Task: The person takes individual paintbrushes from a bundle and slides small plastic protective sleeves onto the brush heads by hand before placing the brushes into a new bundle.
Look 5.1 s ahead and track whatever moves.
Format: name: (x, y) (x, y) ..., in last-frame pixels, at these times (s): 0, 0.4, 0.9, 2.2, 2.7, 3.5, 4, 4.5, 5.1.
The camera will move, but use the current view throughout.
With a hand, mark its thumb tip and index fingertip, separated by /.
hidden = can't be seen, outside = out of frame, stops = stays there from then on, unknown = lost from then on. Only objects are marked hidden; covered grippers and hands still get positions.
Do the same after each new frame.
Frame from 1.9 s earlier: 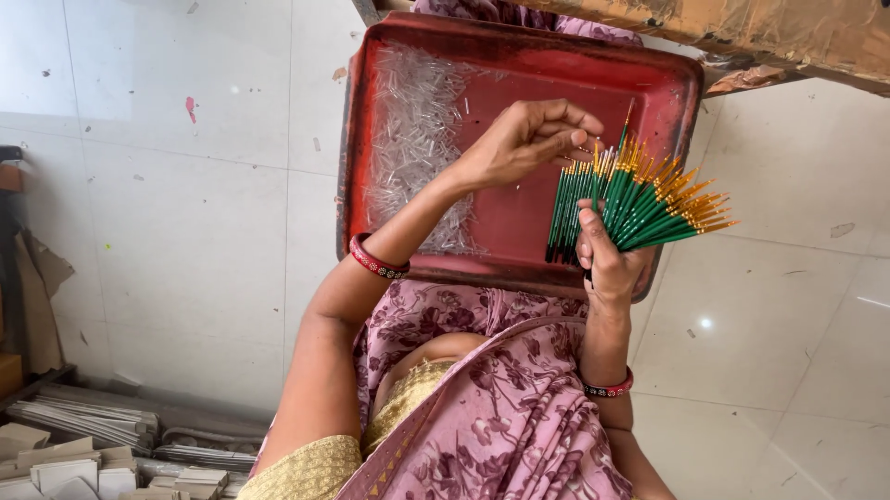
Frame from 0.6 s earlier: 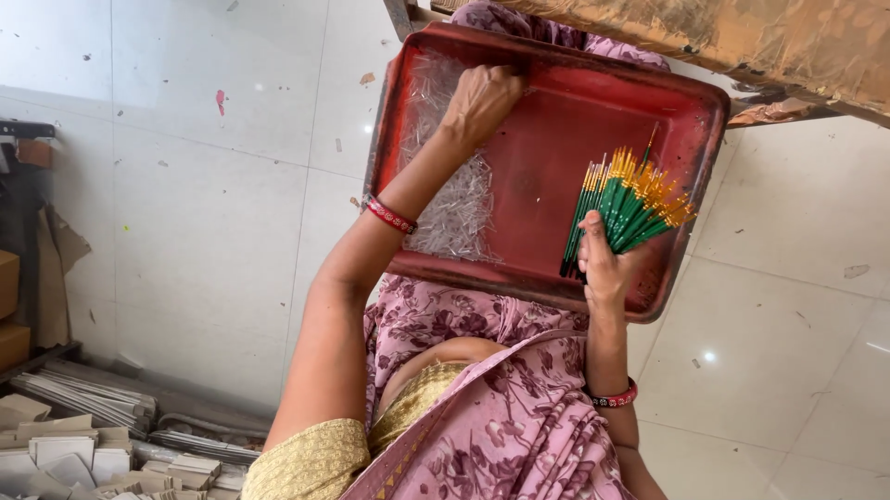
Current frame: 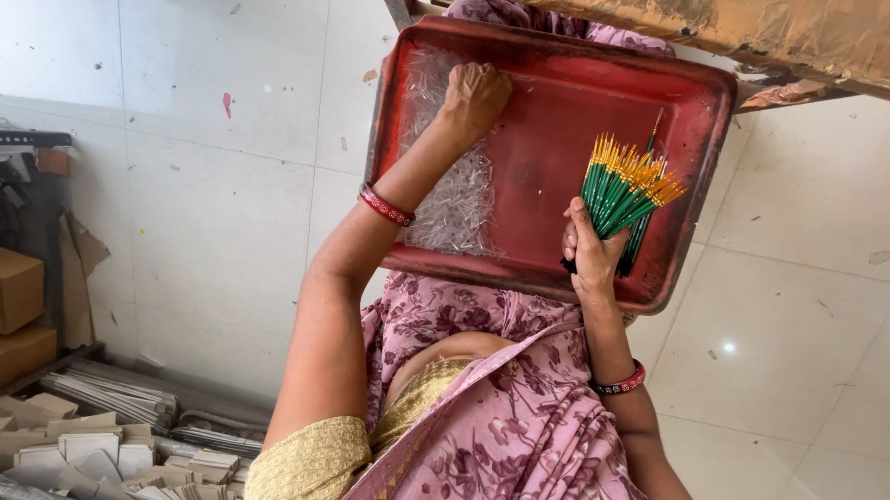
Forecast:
bundle of green paintbrushes: (617, 201) (619, 200) (624, 199) (692, 211) (657, 237) (664, 215) (663, 237) (641, 216) (664, 234)
thin green paintbrush: hidden hidden hidden hidden hidden hidden (565, 216) (559, 221) (546, 221)
left hand: (492, 98)/(491, 92) (470, 78)/(476, 79) (489, 117)/(498, 111) (545, 153)/(538, 141) (599, 142)/(617, 140) (582, 160)/(582, 147) (608, 138)/(626, 137) (581, 161)/(581, 140) (605, 153)/(625, 151)
right hand: (578, 201)/(576, 215) (580, 198)/(580, 210) (584, 198)/(585, 207) (651, 202)/(638, 198) (597, 227)/(596, 225) (635, 206)/(640, 198) (601, 231)/(604, 226) (618, 205)/(626, 199) (603, 229)/(608, 221)

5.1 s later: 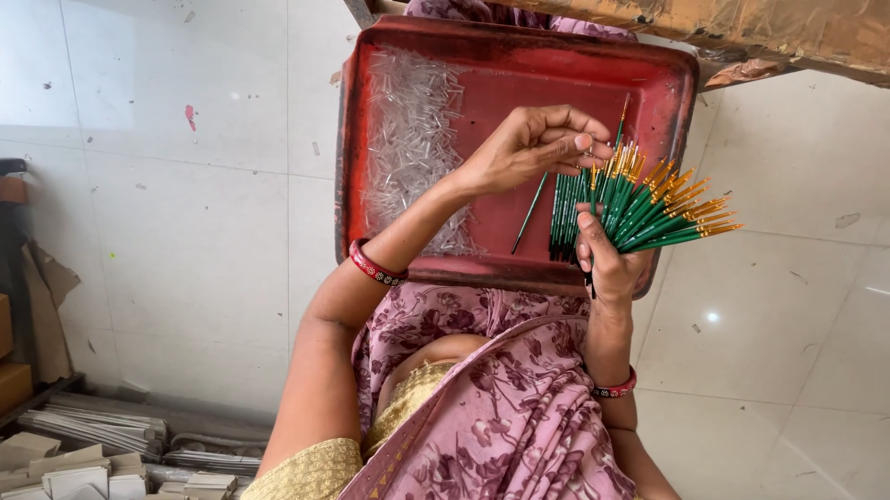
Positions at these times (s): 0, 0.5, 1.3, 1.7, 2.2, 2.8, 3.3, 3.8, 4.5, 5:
bundle of green paintbrushes: (648, 215) (649, 216) (628, 218) (619, 191) (660, 199) (668, 202) (644, 202) (644, 205) (668, 205) (723, 221)
left hand: (583, 139)/(603, 134) (590, 156)/(603, 153) (580, 158)/(580, 160) (543, 220)/(553, 205) (530, 76)/(553, 55) (549, 77)/(543, 83) (468, 76)/(476, 67) (458, 96)/(462, 96) (459, 92)/(456, 95) (476, 106)/(481, 99)
right hand: (587, 215)/(592, 207) (588, 211)/(596, 201) (577, 213)/(583, 205) (617, 201)/(633, 175) (624, 193)/(622, 188) (623, 191)/(616, 192) (605, 189)/(605, 193) (607, 194)/(606, 196) (630, 194)/(622, 197) (693, 204)/(679, 189)

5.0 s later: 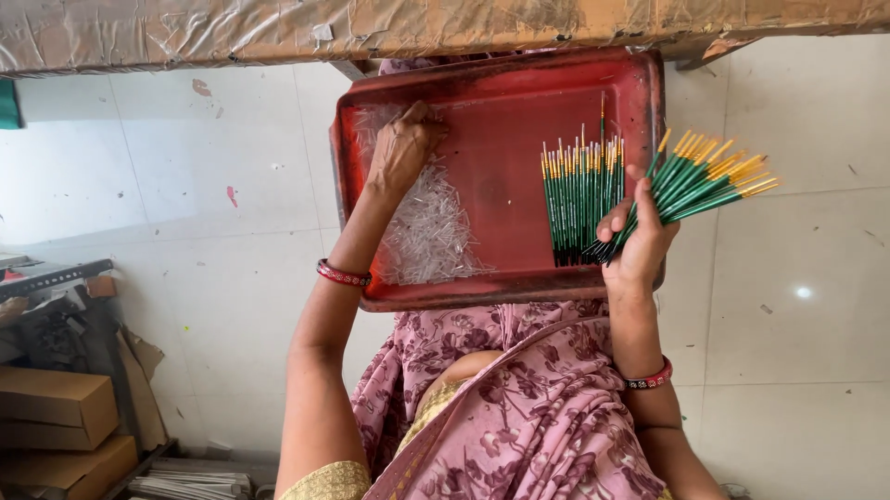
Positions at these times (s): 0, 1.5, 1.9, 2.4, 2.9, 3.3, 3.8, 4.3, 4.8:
bundle of green paintbrushes: (681, 192) (625, 193) (626, 213) (590, 203) (617, 203) (620, 214) (619, 192) (509, 235) (551, 203)
thin green paintbrush: hidden hidden (569, 206) (550, 214) hidden hidden hidden hidden hidden
left hand: (440, 138)/(444, 130) (542, 170)/(548, 160) (532, 129)/(555, 127) (534, 155)/(540, 126) (527, 159)/(545, 141) (529, 144)/(550, 135) (495, 193)/(515, 174) (398, 125)/(406, 122) (429, 107)/(434, 103)
right hand: (647, 182)/(632, 171) (578, 193)/(573, 185) (565, 216)/(573, 205) (560, 199)/(567, 191) (573, 204)/(578, 198) (559, 218)/(567, 212) (595, 187)/(607, 187) (495, 252)/(489, 260) (523, 220)/(513, 226)

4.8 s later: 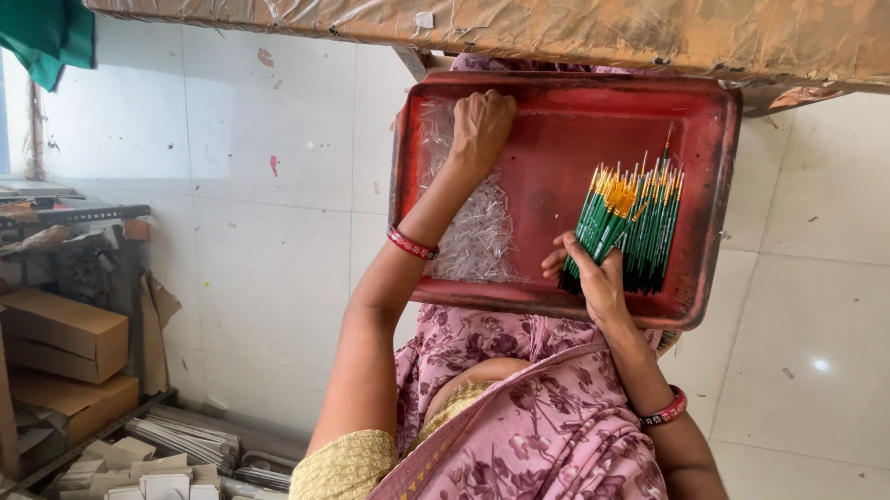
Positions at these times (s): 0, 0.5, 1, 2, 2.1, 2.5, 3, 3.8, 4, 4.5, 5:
bundle of green paintbrushes: (601, 226) (622, 221) (694, 222) (647, 220) (663, 220) (676, 244) (654, 246) (673, 248) (670, 250) (655, 224) (669, 240)
left hand: (492, 113)/(498, 110) (510, 117)/(510, 122) (538, 142)/(539, 132) (611, 165)/(622, 137) (590, 180)/(602, 159) (602, 173)/(618, 166) (605, 174)/(614, 170) (605, 162)/(623, 161) (603, 157)/(621, 156) (597, 179)/(599, 149) (602, 175)/(616, 168)
right hand: (570, 238)/(558, 242) (585, 231)/(573, 234) (650, 224)/(657, 213) (629, 224)/(639, 230) (641, 218)/(655, 224) (619, 243)/(622, 240) (613, 238)/(620, 235) (615, 245)/(617, 243) (611, 246)/(618, 246) (627, 220)/(641, 213) (623, 239)/(627, 225)

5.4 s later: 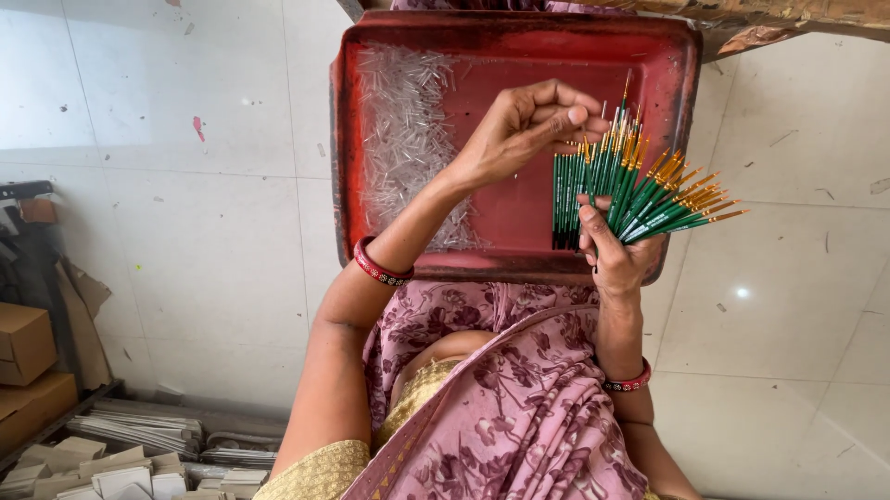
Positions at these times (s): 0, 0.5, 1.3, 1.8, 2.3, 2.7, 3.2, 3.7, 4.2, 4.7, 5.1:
bundle of green paintbrushes: (648, 206) (640, 189) (598, 166) (608, 163) (619, 161) (623, 160) (621, 158) (620, 161) (639, 167) (634, 204) (638, 213)
left hand: (578, 118)/(593, 117) (570, 170)/(560, 159) (451, 64)/(455, 66) (462, 46)/(464, 32) (514, 65)/(534, 57) (487, 73)/(504, 72) (463, 91)/(460, 66) (439, 89)/(443, 96) (448, 96)/(448, 101) (561, 139)/(576, 126) (568, 113)/(592, 108)
right hand: (590, 210)/(598, 200) (625, 182)/(639, 191) (560, 175)/(552, 184) (566, 170)/(562, 177) (579, 168)/(574, 175) (583, 167)/(578, 175) (580, 165)/(577, 173) (578, 166)/(575, 174) (614, 167)/(593, 163) (579, 200)/(574, 197) (577, 211)/(589, 206)

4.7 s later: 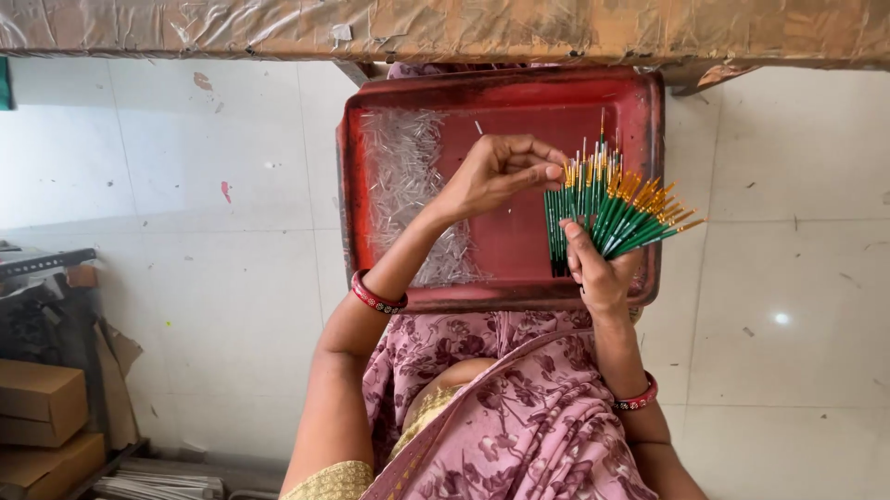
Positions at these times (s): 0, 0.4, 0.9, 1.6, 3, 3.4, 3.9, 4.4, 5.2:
bundle of green paintbrushes: (626, 226) (630, 235) (636, 213) (638, 229) (609, 216) (620, 197) (579, 210) (580, 208) (617, 220)
left hand: (549, 173)/(562, 161) (548, 150)/(571, 145) (552, 176)/(549, 149) (556, 154)/(576, 149) (564, 170)/(571, 163) (516, 192)/(519, 182) (439, 105)/(452, 92) (456, 112)/(460, 115) (545, 154)/(565, 147)
right hand: (574, 226)/(570, 225) (573, 237)/(584, 232) (604, 203)/(611, 193) (582, 231)/(581, 227) (577, 220)/(585, 210) (611, 197)/(623, 182) (549, 214)/(546, 206) (547, 215)/(544, 211) (562, 225)/(563, 220)

